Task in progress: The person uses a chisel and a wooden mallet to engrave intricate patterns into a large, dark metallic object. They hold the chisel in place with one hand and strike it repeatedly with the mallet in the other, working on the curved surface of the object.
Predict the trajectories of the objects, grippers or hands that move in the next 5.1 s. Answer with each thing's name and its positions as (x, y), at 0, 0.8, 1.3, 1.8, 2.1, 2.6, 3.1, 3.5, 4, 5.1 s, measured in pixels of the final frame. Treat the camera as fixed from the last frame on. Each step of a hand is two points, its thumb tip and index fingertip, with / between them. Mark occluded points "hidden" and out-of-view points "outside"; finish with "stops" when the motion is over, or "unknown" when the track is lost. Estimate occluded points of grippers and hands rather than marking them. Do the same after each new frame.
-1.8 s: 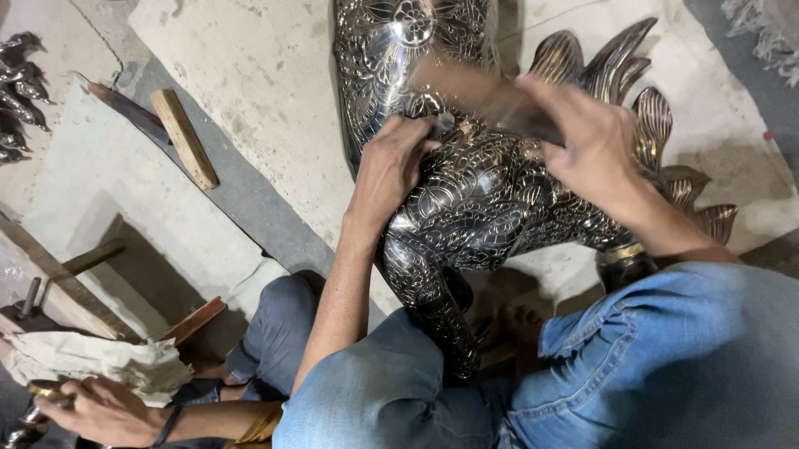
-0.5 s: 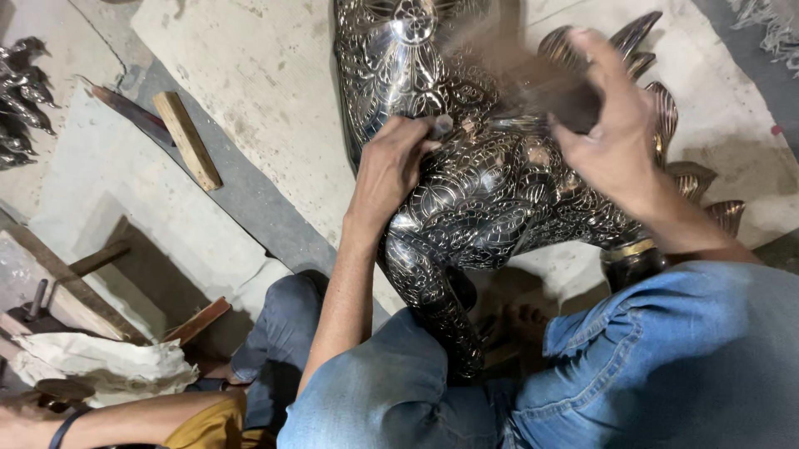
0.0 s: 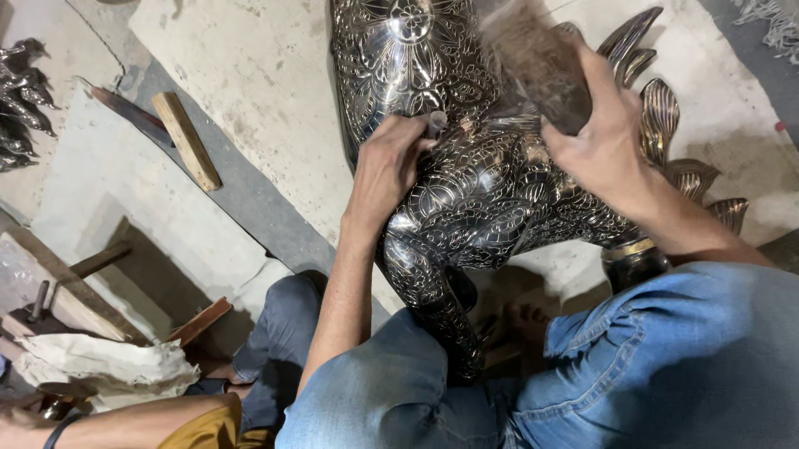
wooden stick mallet: (537, 69) (496, 87) (482, 107) (532, 67) (515, 88) (543, 74) (500, 91) (491, 101) (487, 102) (536, 63)
small metal chisel: (434, 123) (438, 124) (433, 117) (427, 108) (452, 115) (454, 122) (452, 117) (442, 123) hidden (453, 108)
left hand: (424, 139)/(431, 120) (425, 137)/(432, 125) (430, 134)/(438, 124) (438, 131)/(432, 98) (444, 133)/(449, 116) (442, 136)/(448, 121) (437, 133)/(448, 113) (437, 130)/(446, 111) (439, 125)/(447, 113) (432, 127)/(446, 106)
right hand: (553, 106)/(551, 50) (547, 95)/(527, 70) (554, 131)/(546, 85) (556, 123)/(562, 86) (559, 114)/(572, 89) (555, 103)/(567, 65) (554, 101)/(552, 63) (559, 113)/(540, 70) (564, 121)/(530, 79) (564, 102)/(556, 46)

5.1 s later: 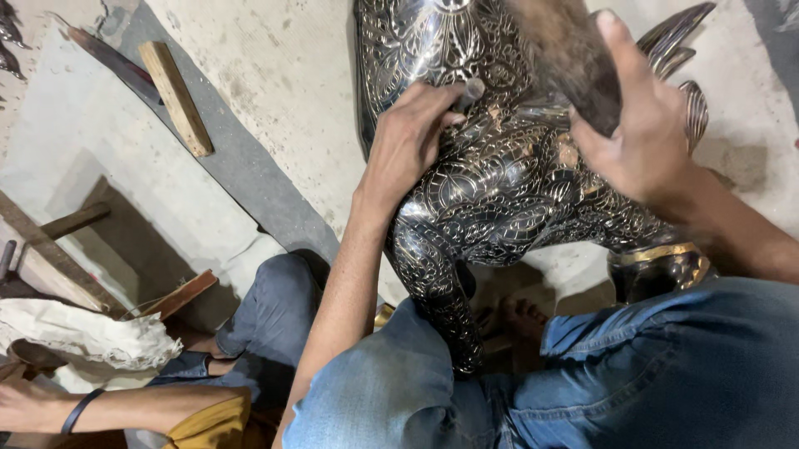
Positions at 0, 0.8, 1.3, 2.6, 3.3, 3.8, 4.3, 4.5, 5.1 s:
wooden stick mallet: (568, 52) (571, 42) (560, 34) (579, 24) (576, 25) (475, 59) (483, 46) (479, 65) (575, 32)
small metal chisel: (469, 92) (474, 86) (470, 83) (470, 75) (463, 78) (452, 94) (452, 90) (449, 97) (456, 82)
left hand: (445, 111)/(462, 90) (458, 107)/(466, 86) (456, 103)/(467, 78) (458, 98)/(464, 72) (458, 103)/(459, 77) (457, 100)/(456, 80) (454, 101)/(457, 75) (455, 102)/(451, 85) (456, 105)/(454, 75)
right hand: (590, 98)/(594, 36) (605, 93)/(603, 31) (618, 92)/(595, 29) (618, 49)/outside (574, 53)/outside (611, 70)/(570, 26) (589, 62)/(554, 25) (603, 75)/(556, 20) (562, 56)/outside

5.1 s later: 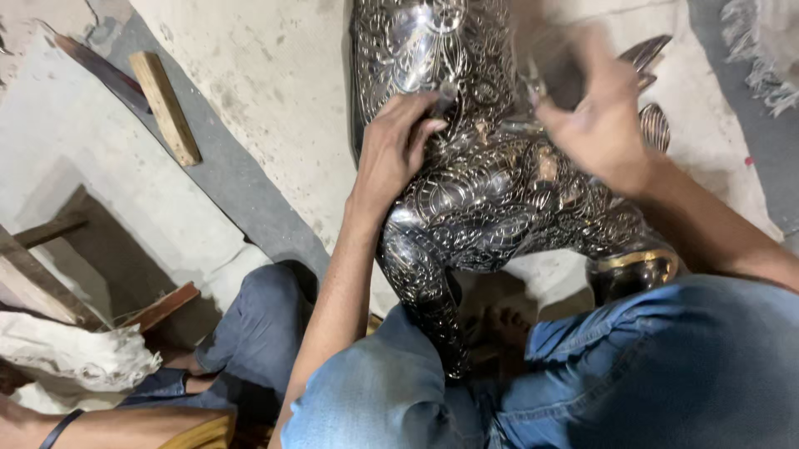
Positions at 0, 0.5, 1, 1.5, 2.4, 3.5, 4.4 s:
wooden stick mallet: (552, 56) (494, 69) (482, 67) (563, 38) (513, 65) (567, 66) (621, 31)
small metal chisel: (443, 99) (440, 104) (441, 104) (445, 98) (445, 100) (479, 93) (483, 92)
left hand: (443, 120)/(441, 93) (442, 117)/(440, 89) (441, 117)/(441, 95) (441, 117)/(439, 90) (446, 116)/(447, 91) (470, 121)/(474, 91) (469, 117)/(473, 93)
right hand: (540, 77)/(559, 21) (568, 94)/(537, 43) (573, 85)/(547, 43) (581, 98)/(568, 49) (591, 83)/(581, 42) (614, 84)/(626, 80) (588, 105)/(612, 88)

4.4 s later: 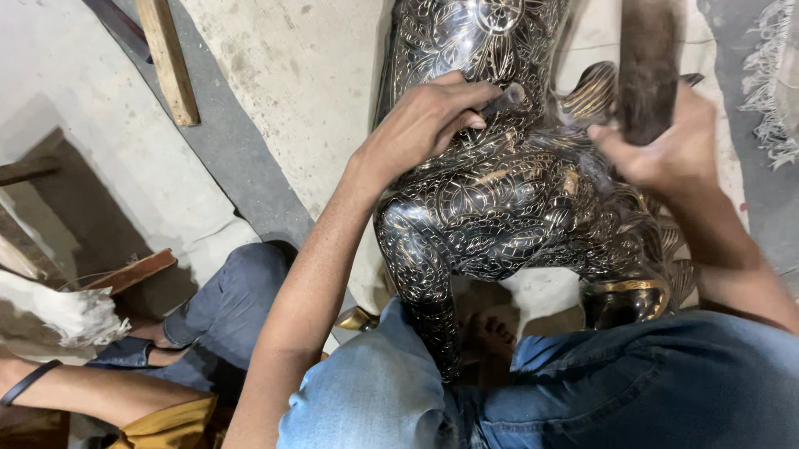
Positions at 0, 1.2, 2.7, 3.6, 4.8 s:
wooden stick mallet: (649, 62) (614, 59) (596, 62) (550, 77) (625, 46)
small metal chisel: (504, 100) (511, 92) (515, 90) hidden (509, 84)
right hand: (604, 129)/(630, 117) (601, 118)/(628, 96) (627, 114)/(620, 77) (636, 98)/(642, 86) (628, 117)/(632, 73)

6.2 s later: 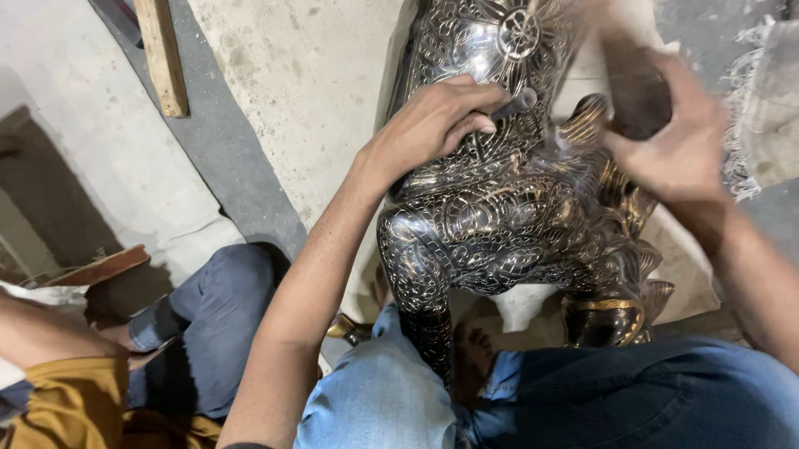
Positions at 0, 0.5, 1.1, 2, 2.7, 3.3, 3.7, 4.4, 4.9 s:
wooden stick mallet: (628, 69) (642, 66) (609, 66) (624, 60) (594, 73) (672, 69) (630, 67) (567, 72) (542, 86)
small metal chisel: (517, 104) (519, 99) (518, 98) (518, 98) (520, 101) (520, 99) (513, 94) (508, 89) (451, 90)
left hand: (494, 131)/(503, 102) (501, 124)/(513, 92) (499, 124)/(508, 96) (498, 125)/(508, 93) (499, 127)/(511, 96) (496, 126)/(504, 95) (496, 121)/(504, 87) (493, 115)/(498, 85) (458, 118)/(451, 82)
right hand: (609, 120)/(647, 56) (628, 122)/(639, 91) (632, 120)/(637, 89) (626, 112)/(641, 89) (636, 120)/(638, 88) (609, 120)/(630, 84) (603, 125)/(617, 86) (626, 124)/(627, 90) (580, 149)/(591, 112)

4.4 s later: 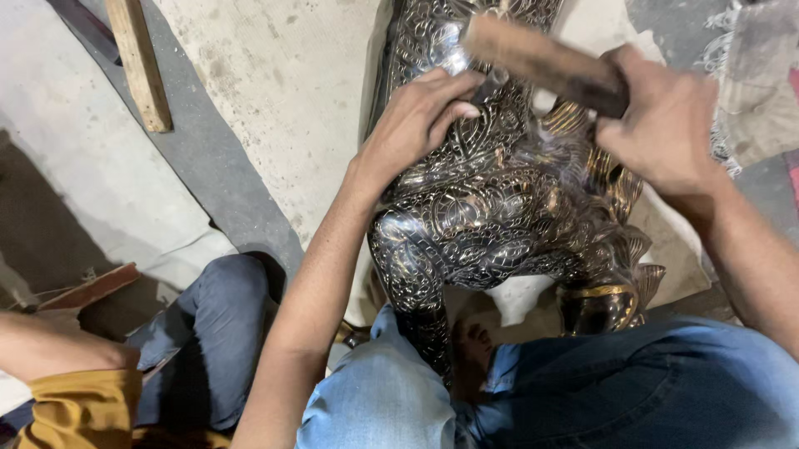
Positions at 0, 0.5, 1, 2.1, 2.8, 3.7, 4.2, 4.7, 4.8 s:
wooden stick mallet: (547, 65) (523, 80) (500, 86) (491, 54) (453, 65) (460, 66) (459, 68) (463, 67) (477, 62)
small metal chisel: (489, 85) (433, 88) (436, 94) (439, 102) (441, 104) (447, 104) (446, 104) (442, 105) (438, 102)
left hand: (476, 111)/(480, 81) (442, 116)/(433, 81) (446, 124)/(437, 91) (444, 120)/(436, 90) (444, 118)/(440, 88) (445, 119)/(441, 88) (445, 116)/(443, 91) (447, 119)/(443, 94) (440, 127)/(432, 97)
right hand: (607, 113)/(606, 79) (564, 139)/(573, 103) (535, 134)/(553, 91) (536, 86)/(541, 37) (559, 112)/(515, 57) (569, 126)/(518, 51) (562, 121)/(508, 53) (552, 113)/(526, 51) (541, 123)/(536, 64)

